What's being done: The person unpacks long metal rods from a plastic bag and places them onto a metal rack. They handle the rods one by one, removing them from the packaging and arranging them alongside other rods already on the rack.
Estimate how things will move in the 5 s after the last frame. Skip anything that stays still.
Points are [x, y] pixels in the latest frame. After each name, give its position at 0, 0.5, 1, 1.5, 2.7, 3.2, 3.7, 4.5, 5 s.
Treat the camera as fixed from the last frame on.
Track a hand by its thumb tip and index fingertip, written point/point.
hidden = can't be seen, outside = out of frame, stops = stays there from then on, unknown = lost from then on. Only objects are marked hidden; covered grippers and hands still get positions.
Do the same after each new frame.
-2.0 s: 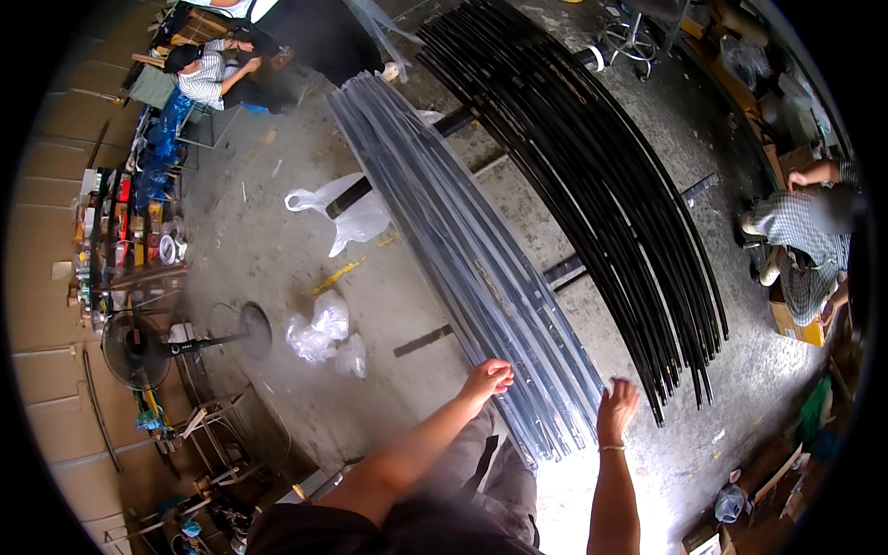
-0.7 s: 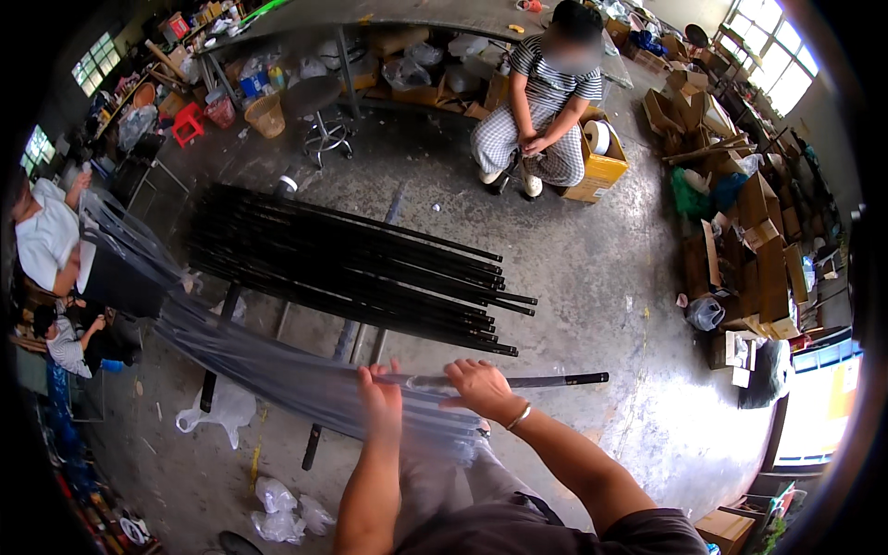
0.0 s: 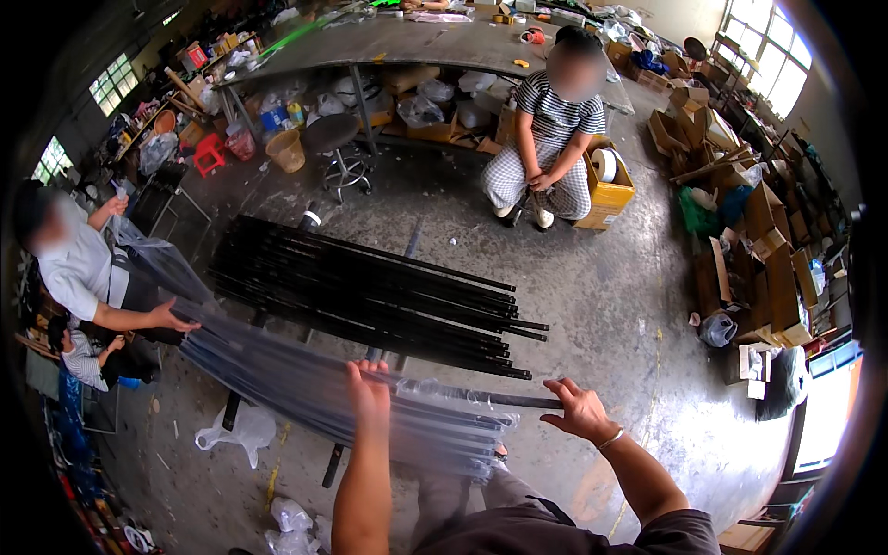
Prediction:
long black metal rod: [364, 372] [336, 362] [404, 388] [481, 405] [377, 356] stops
long black metal rod: hidden hidden hidden hidden hidden [375, 398] [373, 405] [358, 375] [344, 348]
clear plastic sleeve: [319, 359] [288, 339] [235, 302] hidden hidden hidden hidden hidden hidden
clear plastic sleeve: hidden hidden hidden hidden hidden [351, 379] [352, 386] [310, 367] [291, 341]
left hand: [346, 362]/[359, 366] [283, 338]/[298, 334] [346, 378]/[363, 373] [477, 399]/[479, 401] [372, 452]/[377, 450] [364, 421]/[370, 422] [343, 380]/[359, 384] [365, 380]/[382, 385] [337, 347]/[355, 349]
right hand: [547, 419]/[549, 384] [531, 425]/[532, 384] [616, 448]/[628, 448] [642, 462]/[648, 452] [476, 395]/[469, 379] [454, 416]/[462, 411] [458, 416]/[467, 409] [517, 428]/[522, 423] [502, 404]/[508, 395]

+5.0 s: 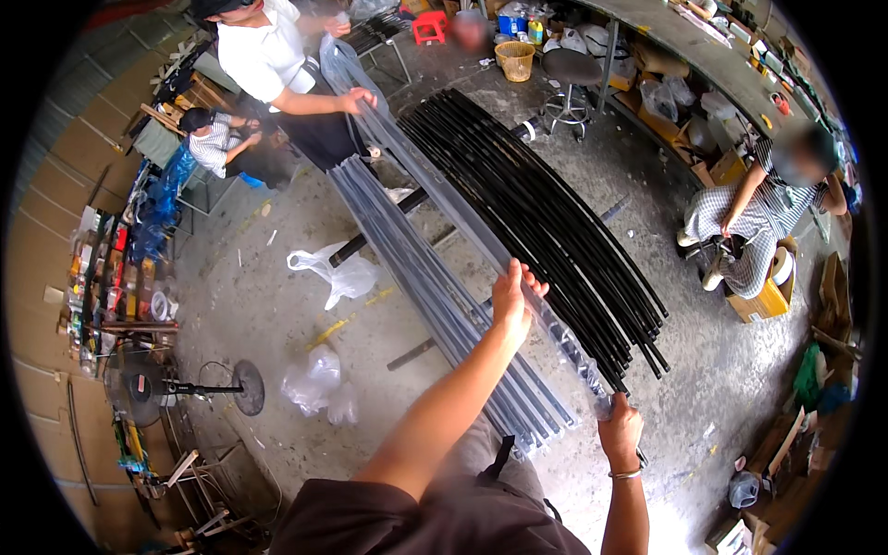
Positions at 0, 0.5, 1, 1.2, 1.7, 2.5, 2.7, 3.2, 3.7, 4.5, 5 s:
long black metal rod: [499, 261] [542, 299] [542, 331] [516, 296] [512, 291] stops
long black metal rod: hidden hidden hidden hidden hidden [481, 320] [483, 316] [480, 289] [471, 259] [481, 262] [540, 324]
clear plastic sleeve: [469, 225] [460, 182] hidden hidden hidden hidden hidden hidden hidden hidden hidden
clear plastic sleeve: hidden hidden hidden hidden hidden [476, 295] [473, 285] [461, 257] [447, 230] [454, 225] [431, 152]
left hand: [514, 259]/[527, 272] [511, 290]/[527, 292] [556, 333]/[552, 337] [500, 285]/[489, 281] [459, 326]/[459, 327] [486, 308]/[486, 309] [493, 305]/[495, 309] [501, 301]/[488, 308] [481, 261]/[472, 269] [482, 254]/[479, 259] [546, 337]/[546, 336]
right hand: [604, 407]/[614, 403] [637, 495]/[645, 502] [646, 523]/[651, 526] [625, 453]/[631, 452] [589, 379]/[596, 368] [557, 407]/[562, 402] [530, 381]/[539, 368] [571, 422]/[581, 424] [595, 458]/[607, 460] [602, 461]/[612, 463] [632, 520]/[642, 523]

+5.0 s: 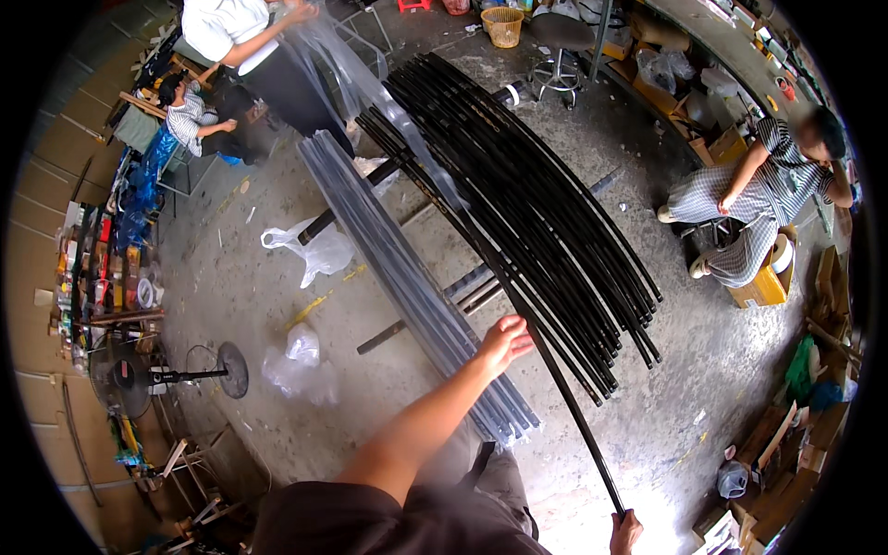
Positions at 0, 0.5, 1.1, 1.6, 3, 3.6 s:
long black metal rod: [516, 305] [465, 282] [463, 263] stops
long black metal rod: hidden hidden hidden [432, 262] [465, 262] [466, 256]
clear plastic sleeve: hidden hidden hidden [416, 243] [433, 226] [438, 221]
left hand: [524, 320]/[525, 319] [448, 260]/[442, 256] [420, 289]/[423, 288] [443, 262]/[444, 266] [481, 274]/[486, 282] [417, 213]/[430, 212]
right hand: [615, 515]/[624, 519] [573, 431]/[583, 434] [541, 411]/[548, 396] [545, 424]/[554, 415] [586, 459]/[596, 456] [608, 497]/[617, 494]

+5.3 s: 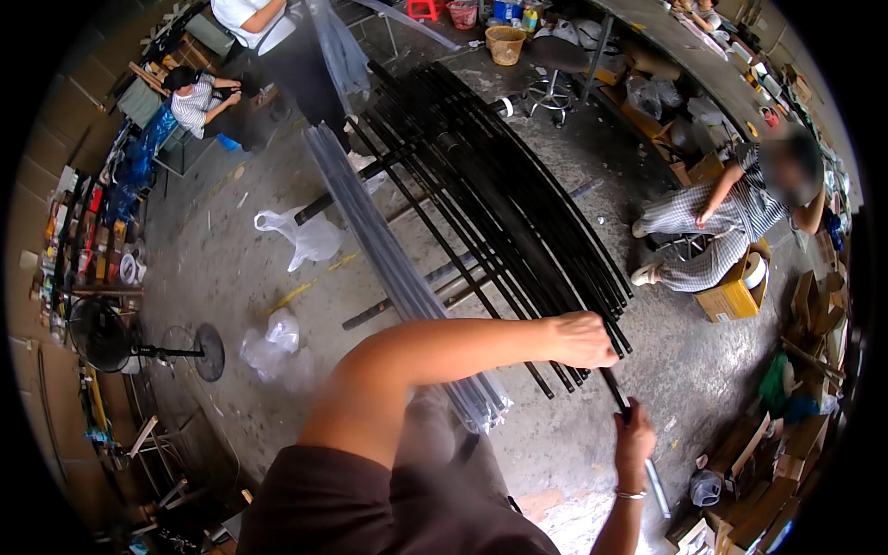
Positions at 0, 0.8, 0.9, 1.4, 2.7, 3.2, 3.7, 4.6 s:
long black metal rod: [566, 284] [461, 242] [458, 243] hidden hidden hidden hidden hidden
long black metal rod: hidden hidden hidden [404, 277] [503, 288] [438, 214] [492, 262] [478, 282]
clear plastic sleeve: hidden hidden hidden [397, 264] [482, 272] [419, 195] [411, 144] hidden
left hand: [600, 356]/[589, 348] [408, 325]/[403, 307] [407, 328]/[402, 310] [414, 332]/[409, 320] [435, 231]/[437, 243] [434, 207]/[441, 211] [474, 250]/[497, 256] [459, 299]/[456, 296]
right hand: [615, 420]/[634, 400] [501, 312]/[512, 310] [498, 312]/[510, 305] [479, 378]/[484, 379] [567, 379]/[599, 342] [587, 400]/[597, 411] [595, 473]/[599, 482] [545, 440]/[551, 442]

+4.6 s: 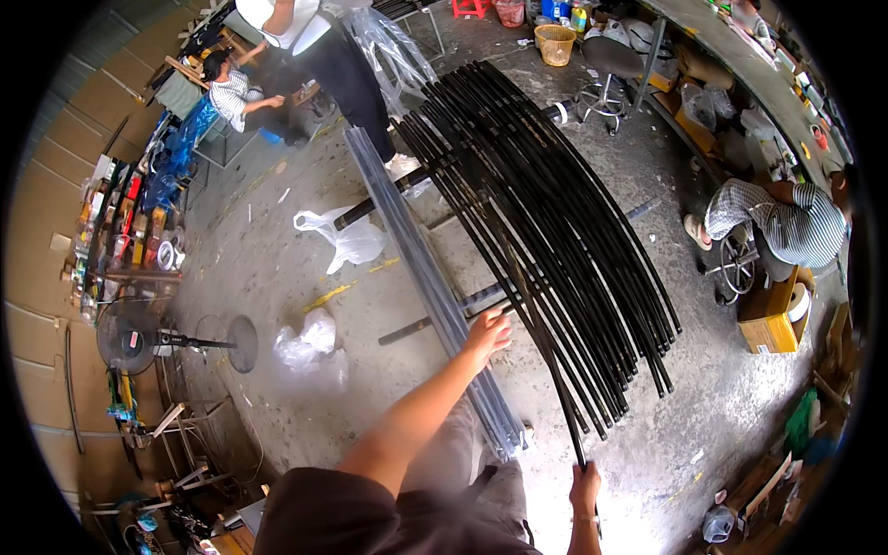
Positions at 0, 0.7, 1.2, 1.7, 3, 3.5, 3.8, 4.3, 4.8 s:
long black metal rod: [527, 298] [501, 262] hidden hidden hidden hidden hidden hidden hidden
long black metal rod: hidden hidden [439, 274] [466, 288] [500, 248] [494, 240] [499, 245] [518, 334] [569, 393]
clear plastic sleeve: hidden hidden [432, 260] [452, 266] [482, 221] [475, 214] [465, 189] [452, 133] hidden
left hand: [506, 320]/[503, 314] [447, 352]/[450, 354] [449, 346]/[452, 349] [468, 272]/[476, 281] [477, 207]/[492, 220] [465, 191]/[478, 203] [439, 155]/[460, 163] [513, 283]/[523, 288] [576, 361]/[578, 366]
right hand: [576, 468]/[583, 471] [582, 373]/[594, 356] [515, 406]/[520, 414] [554, 428]/[570, 435] [617, 499]/[620, 506] [596, 490]/[609, 491] [577, 465]/[587, 468] [580, 552]/outside [580, 549]/[588, 547]

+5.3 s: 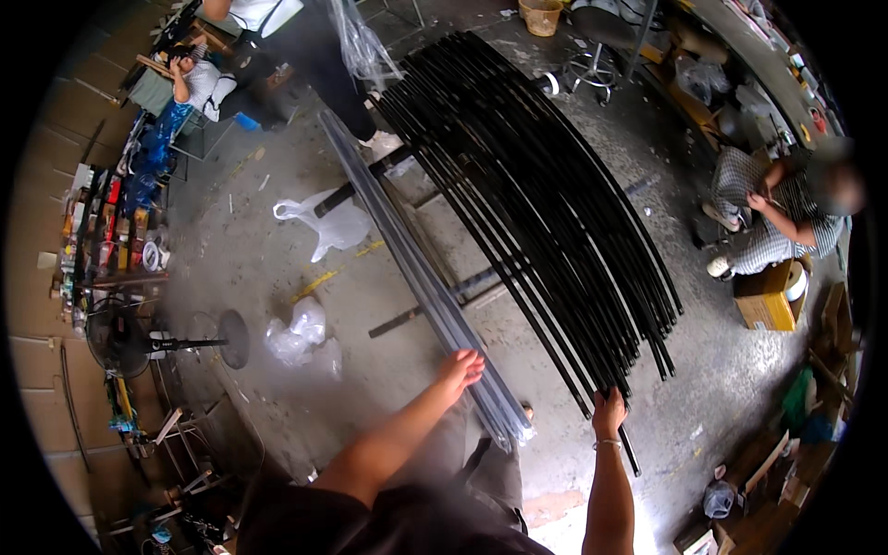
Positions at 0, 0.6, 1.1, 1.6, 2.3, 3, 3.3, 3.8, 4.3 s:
long black metal rod: [534, 277] [525, 224] hidden hidden hidden hidden hidden hidden hidden
long black metal rod: hidden hidden [428, 253] [443, 261] [491, 255] [530, 324] [522, 280] [528, 311] [574, 372]
clear plastic sleeve: hidden hidden [412, 231] [427, 241] [473, 227] [481, 260] [485, 229] [460, 177] [449, 63]
left hand: [476, 351]/[479, 352] [436, 343]/[439, 347] [446, 342]/[452, 347] [456, 338]/[460, 342] [511, 263]/[518, 273] [486, 256]/[499, 274] [486, 217]/[504, 233] [493, 268]/[523, 277] [594, 412]/[593, 415]
right hand: [600, 396]/[608, 396] [601, 332]/[613, 323] [515, 399]/[525, 394] [524, 396]/[538, 408] [582, 476]/[593, 485] [627, 491]/[672, 466] [636, 481]/[641, 486] [609, 525]/[612, 530] outside

